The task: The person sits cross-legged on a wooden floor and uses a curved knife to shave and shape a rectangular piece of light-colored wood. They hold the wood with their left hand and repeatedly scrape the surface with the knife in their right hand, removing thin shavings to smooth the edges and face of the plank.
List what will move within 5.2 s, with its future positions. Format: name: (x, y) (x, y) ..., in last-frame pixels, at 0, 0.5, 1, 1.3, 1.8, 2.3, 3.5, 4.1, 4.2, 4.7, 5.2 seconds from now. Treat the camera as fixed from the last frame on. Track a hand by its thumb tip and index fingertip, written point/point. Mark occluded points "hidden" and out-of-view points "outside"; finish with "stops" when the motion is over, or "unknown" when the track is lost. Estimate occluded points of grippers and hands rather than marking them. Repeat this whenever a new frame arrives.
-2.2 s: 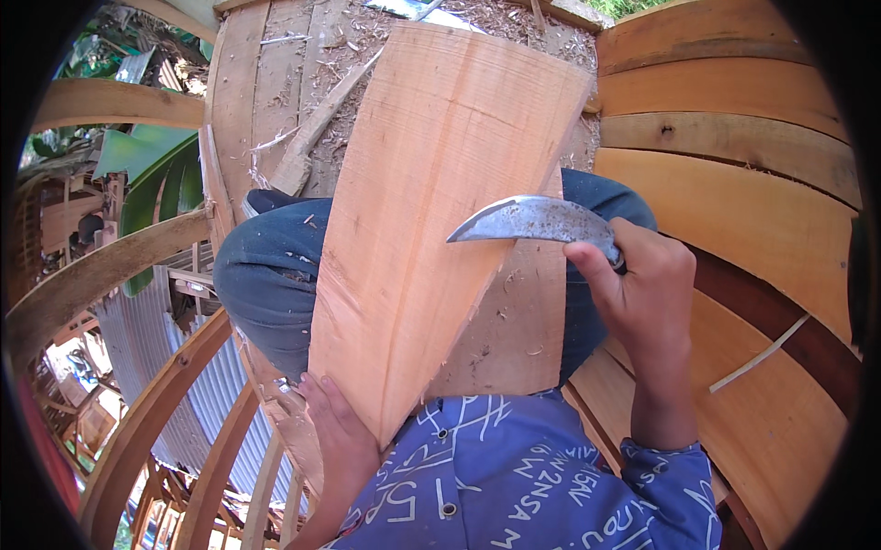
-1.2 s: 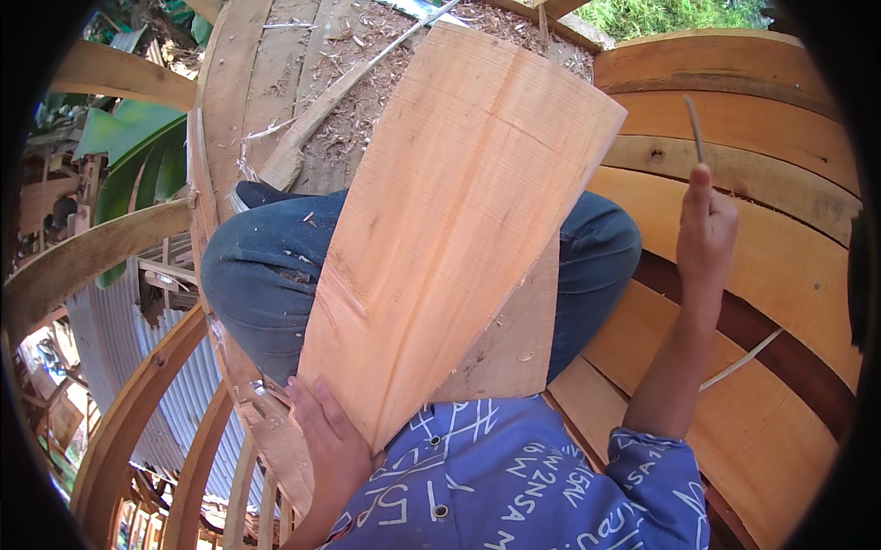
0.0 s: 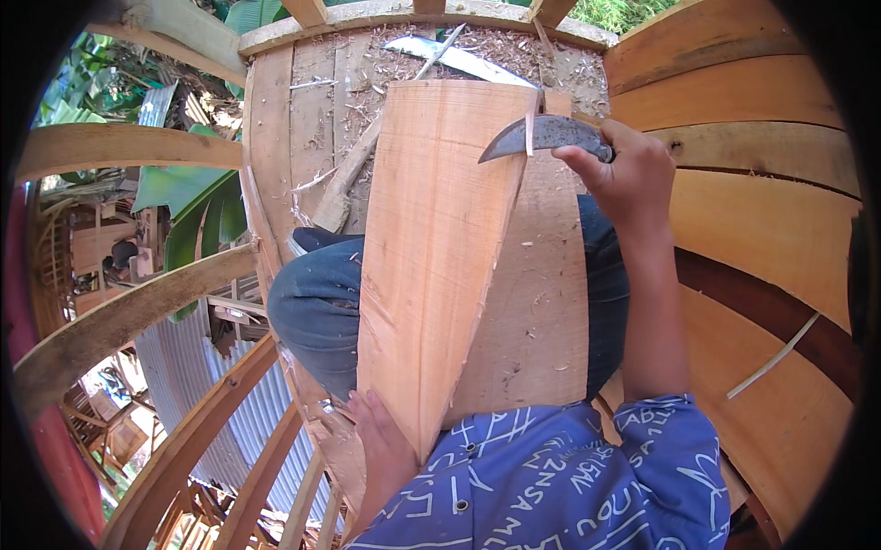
curved knife: (557, 133) (528, 107) (615, 103) (547, 190) (594, 62) (608, 144) (542, 187) (536, 306) (529, 316) (489, 338) (486, 331)
light-colored wooden plank: (434, 247) (417, 248) (438, 249) (431, 252) (447, 252) (442, 253) (396, 288) (474, 305) (483, 304) (492, 275) (494, 264)
left hand: (427, 434)/(368, 394) (417, 423)/(372, 387) (410, 423)/(371, 391) (408, 416)/(370, 388) (414, 413)/(377, 384) (404, 416)/(376, 387) (362, 438)/(346, 432) (429, 444)/(408, 445) (437, 439)/(416, 441) (462, 437)/(441, 430) (465, 428)/(445, 417)
right hand: (542, 158)/(611, 164) (517, 126)/(589, 132) (621, 127)/(628, 177) (553, 211)/(607, 220) (597, 78)/(643, 118) (610, 164)/(601, 212) (521, 226)/(495, 212) (521, 331)/(540, 337) (523, 342)/(539, 341) (498, 362)/(532, 346) (493, 357)/(532, 339)

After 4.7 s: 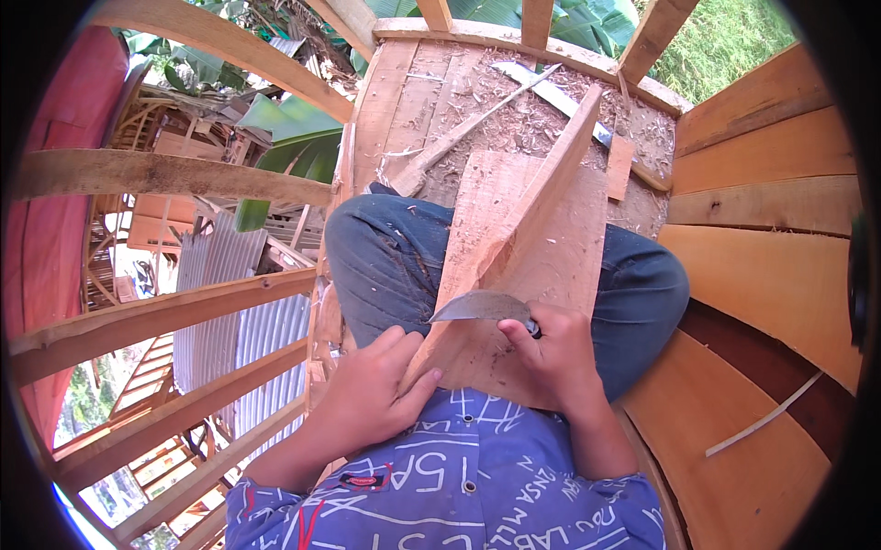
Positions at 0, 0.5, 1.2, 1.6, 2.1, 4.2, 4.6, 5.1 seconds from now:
curved knife: (496, 305) (495, 297) (526, 251) (563, 227) (591, 225) (563, 247) (567, 255) (545, 227)
light-colored wooden plank: (512, 241) (517, 234) (513, 232) (512, 231) (513, 241) (512, 266) (515, 263) (515, 245)
left hand: (436, 375)/(420, 363) (442, 369)/(429, 355) (437, 361)/(437, 341) (444, 365)/(428, 356) (445, 369)/(431, 358) (451, 390)/(448, 349) (455, 390)/(455, 347) (451, 380)/(450, 322)
right hand: (494, 323)/(532, 333) (492, 317)/(533, 325) (527, 275)/(548, 299) (556, 260)/(569, 288) (576, 251)/(594, 282) (554, 274)/(595, 305) (559, 283)/(587, 307) (546, 246)/(585, 272)

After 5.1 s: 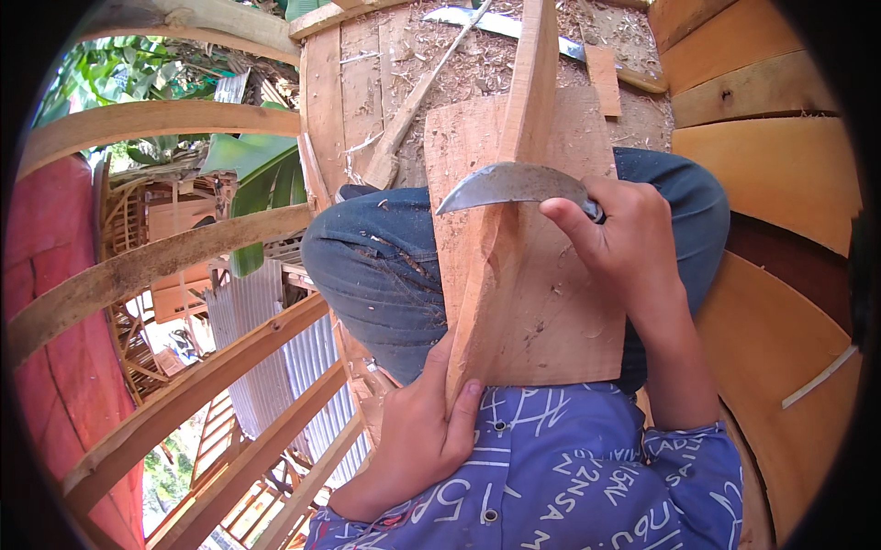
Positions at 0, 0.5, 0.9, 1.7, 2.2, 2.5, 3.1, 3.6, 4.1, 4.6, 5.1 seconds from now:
curved knife: (530, 183) (537, 157) (542, 126) (528, 149) (558, 122) (555, 115) (553, 90) (681, 49) (572, 92) (563, 68) (651, 53)
light-colored wooden plank: (502, 213) (503, 195) (502, 186) (508, 187) (522, 170) (518, 165) (515, 168) (541, 173) (526, 174) (518, 171) (562, 179)
left hand: (475, 385)/(456, 324) (474, 379)/(454, 323) (472, 376)/(453, 321) (466, 378)/(454, 346) (486, 344)/(471, 330) (484, 344)/(472, 328) (483, 345)/(469, 332) (479, 348)/(468, 333) (477, 353)/(466, 335) (473, 350)/(463, 328) (478, 359)/(474, 338)
right hand: (536, 209)/(595, 219) (532, 179)/(599, 181) (538, 142)/(600, 156) (543, 171)/(589, 190) (564, 144)/(608, 173) (559, 131)/(614, 160) (561, 90)/(607, 130) (674, 52)/(668, 118) (576, 103)/(621, 141) (582, 61)/(625, 111) (656, 70)/(663, 129)

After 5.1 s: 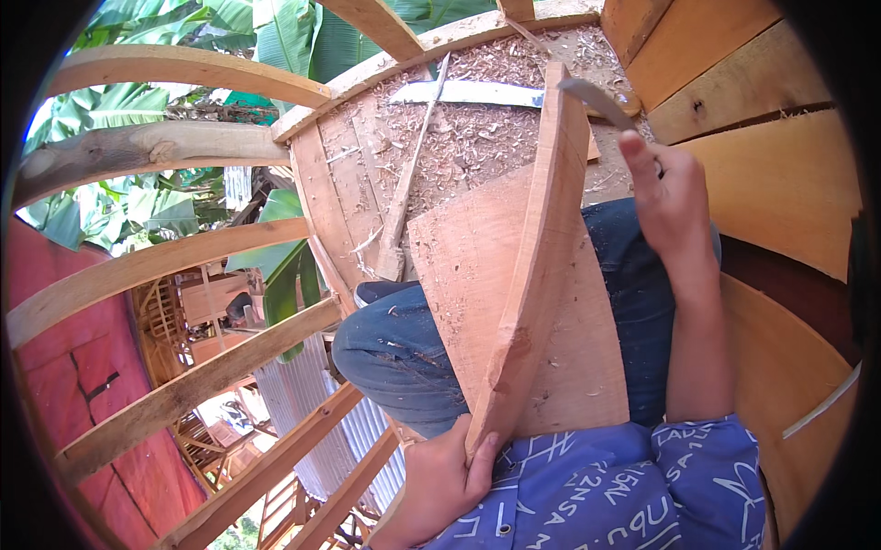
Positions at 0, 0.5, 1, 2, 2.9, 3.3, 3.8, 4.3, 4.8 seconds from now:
curved knife: (606, 106) (574, 83) (644, 52) (549, 332) (620, 197) (537, 328) (544, 286) (546, 261) (559, 284)
light-colored wooden plank: (544, 261) (538, 265) (453, 265) (476, 324) (478, 323) (475, 311) (467, 316) (463, 319) (479, 312)
left hand: (489, 439)/(485, 420) (491, 435)/(483, 415) (451, 436)/(439, 430) (484, 445)/(457, 382) (491, 442)/(459, 380) (482, 442)/(452, 379) (484, 434)/(453, 372) (494, 429)/(455, 369) (493, 433)/(456, 372)
right hand: (610, 137)/(636, 180) (566, 111)/(627, 145) (639, 62)/(662, 124) (552, 353)/(606, 348) (619, 239)/(664, 260) (535, 352)/(595, 344) (535, 310)/(607, 302) (548, 264)/(619, 265) (554, 306)/(622, 303)

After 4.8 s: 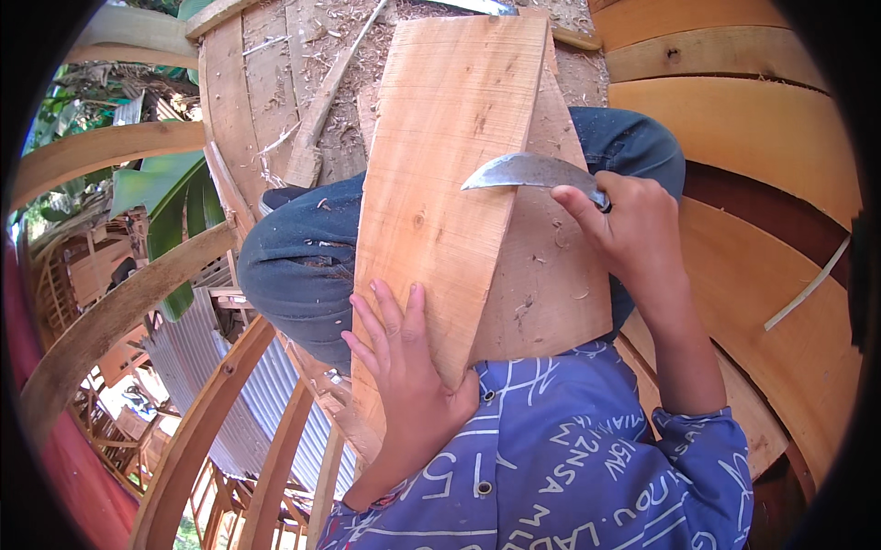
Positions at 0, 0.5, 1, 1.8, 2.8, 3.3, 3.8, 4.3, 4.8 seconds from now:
curved knife: (546, 172) (546, 123) (547, 95) (548, 54) (559, 107) (492, 256) (501, 212) (535, 115) (515, 207)
light-colored wooden plank: (440, 206) (441, 208) (442, 211) (434, 199) (431, 192) (418, 184) (415, 189) (416, 187) (429, 183)
right hand: (552, 189)/(609, 201) (537, 143)/(607, 162) (616, 16)/(645, 72) (537, 71)/(607, 109) (552, 120)/(604, 161) (492, 288)/(562, 266) (491, 241)/(568, 218) (537, 148)/(597, 165) (512, 225)/(578, 219)

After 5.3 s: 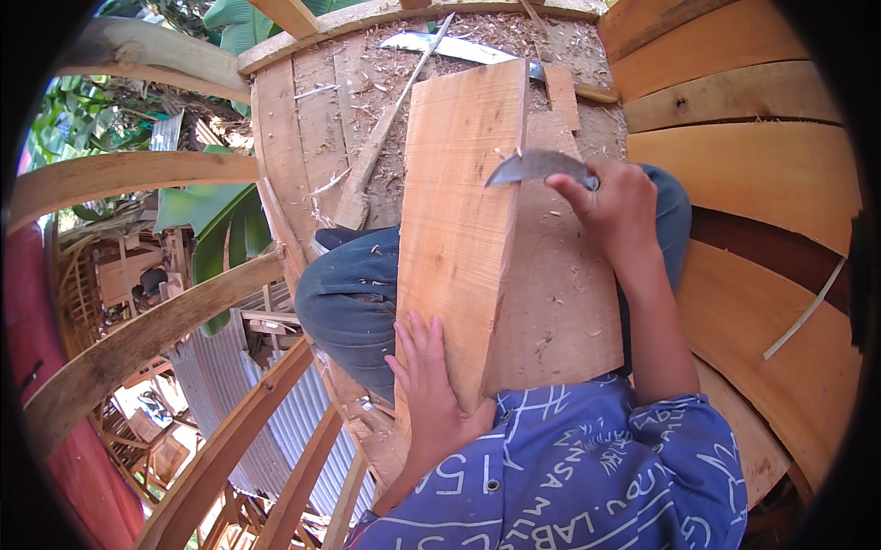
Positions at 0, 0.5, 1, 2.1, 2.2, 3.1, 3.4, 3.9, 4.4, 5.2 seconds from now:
curved knife: (551, 165) (562, 181) (628, 44) (565, 242) (598, 165) (583, 178) (616, 101) (573, 171) (565, 147) (599, 75)
light-colored wooden plank: (457, 241) (468, 239) (477, 241) (481, 255) (483, 255) (479, 251) (485, 252) (480, 251) (472, 251) (481, 250)
left hand: (489, 398)/(435, 318) (487, 401)/(437, 322) (491, 401)/(442, 321) (498, 389)/(455, 307) stops
right hand: (553, 169)/(603, 188) (558, 195)/(601, 214) (631, 67)/(653, 118) (569, 247)/(619, 243) (602, 190)/(643, 208) (574, 195)/(629, 201) (613, 118)/(650, 154) (566, 186)/(622, 200) (558, 161)/(617, 171) (600, 84)/(635, 123)

